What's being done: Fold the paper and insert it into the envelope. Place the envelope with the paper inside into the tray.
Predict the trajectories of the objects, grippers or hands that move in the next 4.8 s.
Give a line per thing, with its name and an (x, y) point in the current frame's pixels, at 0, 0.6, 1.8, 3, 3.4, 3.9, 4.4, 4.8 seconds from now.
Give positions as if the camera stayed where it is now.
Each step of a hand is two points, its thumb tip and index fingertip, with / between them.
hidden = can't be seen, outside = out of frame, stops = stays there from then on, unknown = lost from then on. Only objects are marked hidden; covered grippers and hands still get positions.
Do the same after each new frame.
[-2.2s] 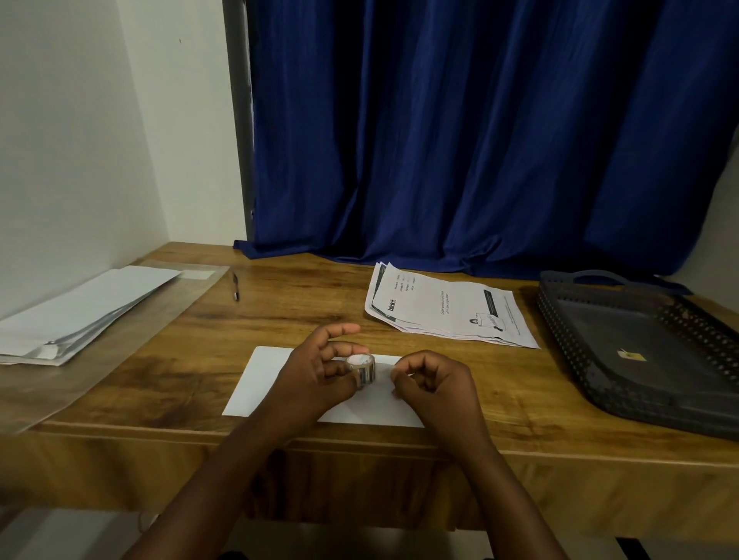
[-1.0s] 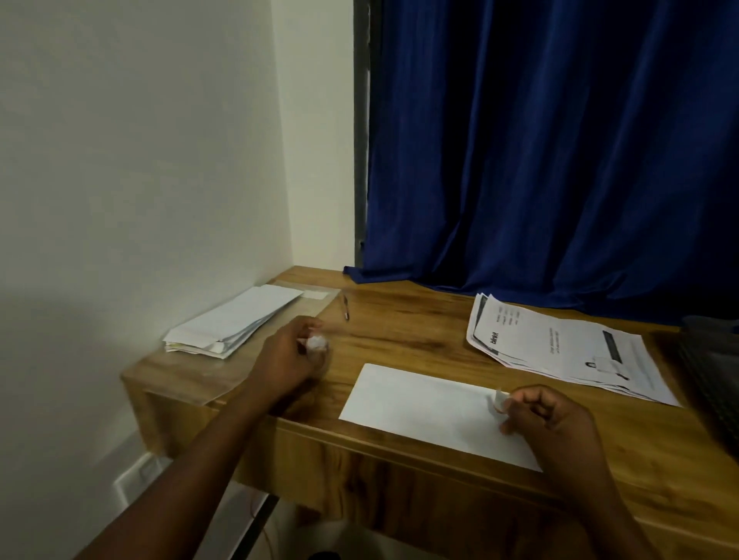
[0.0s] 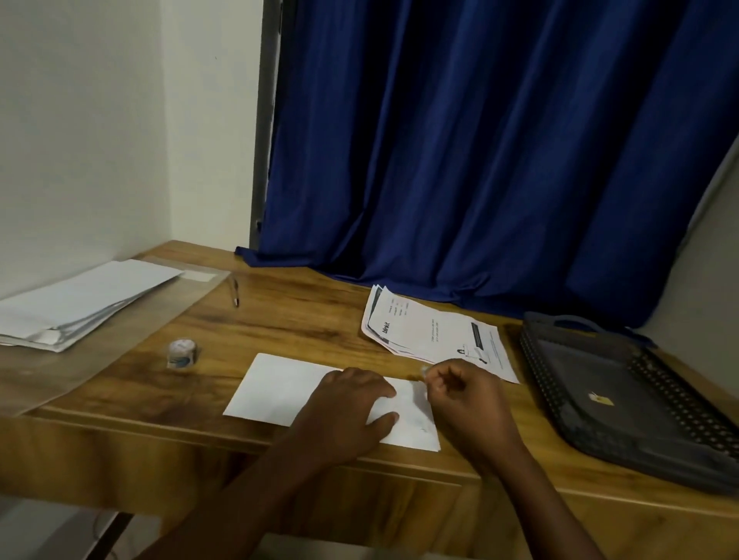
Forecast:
small postage stamp: (425, 374) (397, 388) hidden (411, 385) (583, 350) hidden hidden hidden
white envelope: (335, 400) (335, 400) (335, 400) (341, 394) (528, 315) (642, 392) (628, 404) (630, 405)
left hand: (399, 411)/(397, 385) (399, 413)/(395, 378) (399, 416)/(407, 389) (412, 423)/(387, 334) (426, 418)/(410, 357) (473, 433)/(461, 395) (470, 430)/(462, 395) (466, 430)/(461, 394)
right hand: (432, 382)/(426, 385) (402, 399)/(400, 394) (388, 384)/(407, 374) (378, 373)/(396, 379) (566, 326)/(561, 328) (678, 402)/(691, 406) (660, 424)/(681, 414) (515, 337)/(519, 333)

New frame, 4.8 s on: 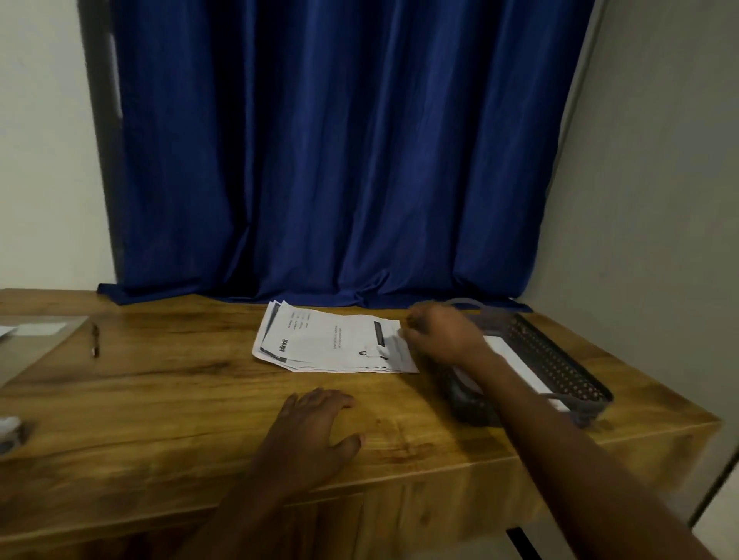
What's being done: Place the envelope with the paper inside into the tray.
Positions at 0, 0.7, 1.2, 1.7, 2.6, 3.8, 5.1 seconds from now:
printed blinkit paper sheet: (341, 339) (339, 340) (339, 340) (281, 431) (270, 432) (268, 432) (222, 441)
left hand: (363, 434)/(358, 398) (253, 430)/(250, 397) (248, 417)/(236, 379) (147, 383)/(152, 373) (220, 432)/(210, 392) (210, 441)/(200, 393) (189, 399)/(189, 380)
right hand: (402, 331)/(407, 325) (304, 368)/(315, 362) (315, 360)/(320, 360) (222, 510)/(229, 506) (293, 405)/(309, 380) (341, 442)/(379, 414) (249, 382)/(249, 363)

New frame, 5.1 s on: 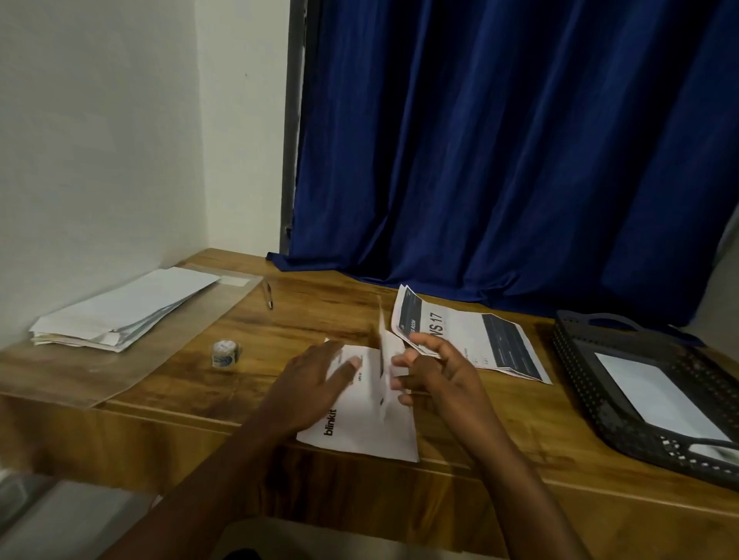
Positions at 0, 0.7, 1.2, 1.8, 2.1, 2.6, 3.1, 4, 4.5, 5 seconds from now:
printed blinkit paper sheet: (372, 398) (379, 406) (398, 408) (410, 396) (402, 394) (405, 399) (400, 395) (395, 435) (376, 400) (376, 433)
left hand: (357, 355)/(345, 341) (324, 342)/(332, 329) (376, 473)/(385, 412) (359, 381)/(361, 363) (354, 391)/(344, 349) (369, 400)/(364, 366) (403, 416)/(389, 374) (334, 427)/(342, 420) (322, 351)/(327, 357) (330, 364)/(327, 362)
right hand: (408, 352)/(407, 335) (407, 435)/(401, 411) (415, 472)/(417, 408) (470, 394)/(476, 364) (456, 390)/(474, 360) (447, 388)/(450, 363) (389, 404)/(399, 373) (440, 455)/(428, 433) (383, 390)/(380, 396) (353, 394)/(351, 390)

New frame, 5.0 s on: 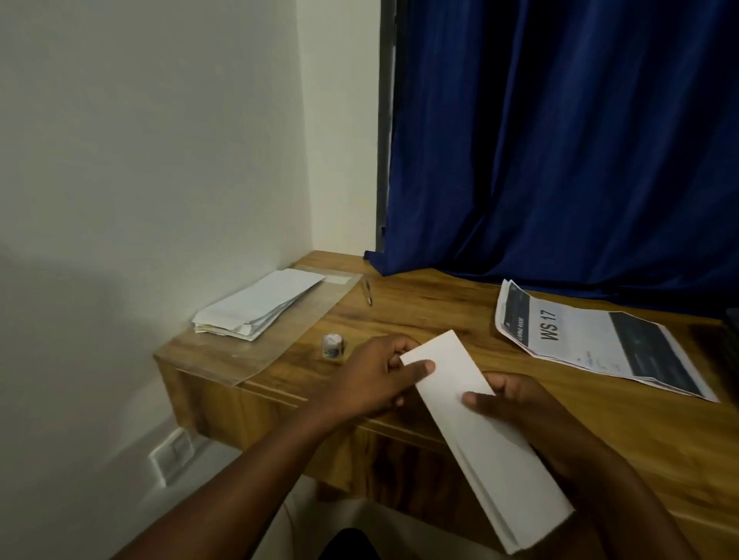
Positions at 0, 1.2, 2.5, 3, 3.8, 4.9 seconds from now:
printed blinkit paper sheet: (485, 436) (493, 409) (673, 527) (654, 503) (647, 504) outside
white envelope: (260, 297) (269, 295) (530, 410) (507, 392) (501, 391) (485, 380)
left hand: (432, 361)/(429, 358) (241, 292)/(236, 307) (627, 518)/(634, 557) (580, 471)/(593, 348) (586, 470)/(586, 364) (581, 446)/(562, 339)
right hand: (459, 393)/(455, 389) (484, 367)/(485, 361) (642, 443)/(632, 464) (611, 421)/(596, 422) (586, 413)/(587, 428) (716, 434)/(713, 369)

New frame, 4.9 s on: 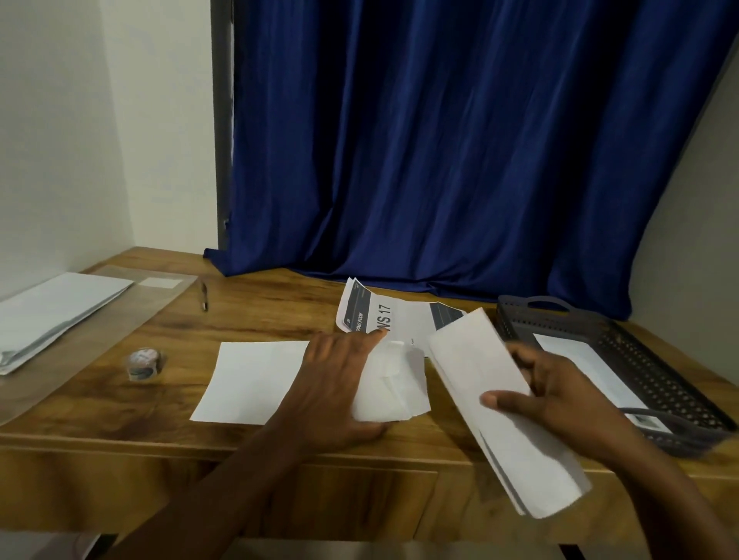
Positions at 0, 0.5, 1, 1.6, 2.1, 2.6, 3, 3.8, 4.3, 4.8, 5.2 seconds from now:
printed blinkit paper sheet: (503, 410) (489, 422) (473, 410) (436, 386) (420, 390) hidden hidden hidden hidden hidden hidden
white envelope: (309, 381) (300, 382) (298, 383) (295, 385) (295, 385) (297, 383) (298, 384) (304, 397) stops
left hand: (396, 425)/(382, 331) (395, 428)/(385, 338) (395, 431)/(385, 340) (395, 427)/(383, 339) (395, 426)/(381, 338) (392, 424)/(382, 340) (389, 426)/(382, 341) (381, 410)/(384, 374) stops
right hand: (480, 395)/(479, 345) (453, 408)/(445, 395) (437, 400)/(441, 371) (428, 362)/(461, 318) (437, 390)/(442, 411) (386, 382)/(377, 390) (386, 382)/(380, 393) (429, 394)/(422, 383) (402, 410)/(392, 386) (397, 405)/(387, 378) (392, 444)/(387, 398)

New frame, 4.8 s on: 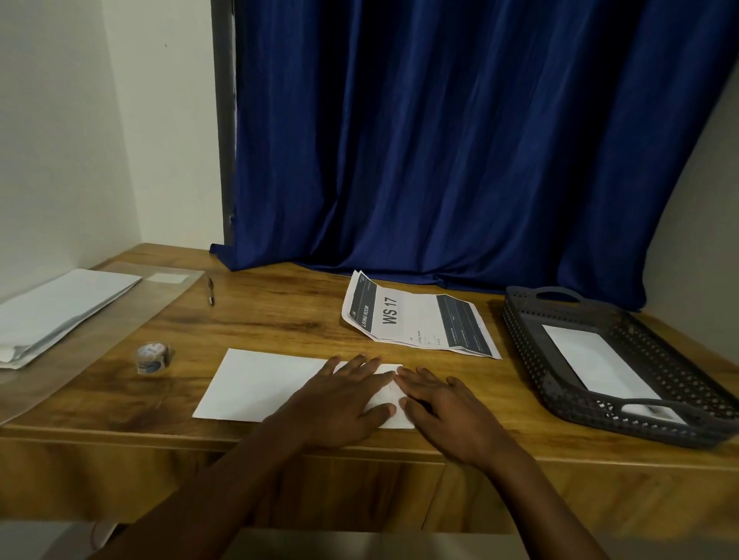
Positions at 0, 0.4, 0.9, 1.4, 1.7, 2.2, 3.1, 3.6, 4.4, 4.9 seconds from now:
roll of stamps: (151, 358) (151, 358) (151, 358) (151, 358) (151, 358) (151, 358) (147, 346) (146, 339) (345, 357) (356, 366)
white envelope: (307, 389) (304, 388) (318, 410) (319, 387) (326, 393) (334, 393) (310, 388) stops
left hand: (392, 406)/(396, 368) (390, 404)/(395, 367) (322, 470)/(326, 392) (249, 362)/(236, 360) (276, 360)/(251, 316) (292, 396)/(300, 356) (234, 364)/(229, 323) (170, 345)/(156, 322) (349, 379)/(333, 323) (360, 390)/(348, 334)
right hand: (404, 397)/(393, 370) (398, 435)/(393, 390) (413, 461)/(406, 425) (434, 377)/(426, 375) (412, 369)/(425, 347) (425, 366)/(419, 370) (375, 403)/(403, 365) (359, 396)/(389, 356) (366, 366)/(365, 353) (366, 380)/(371, 364)

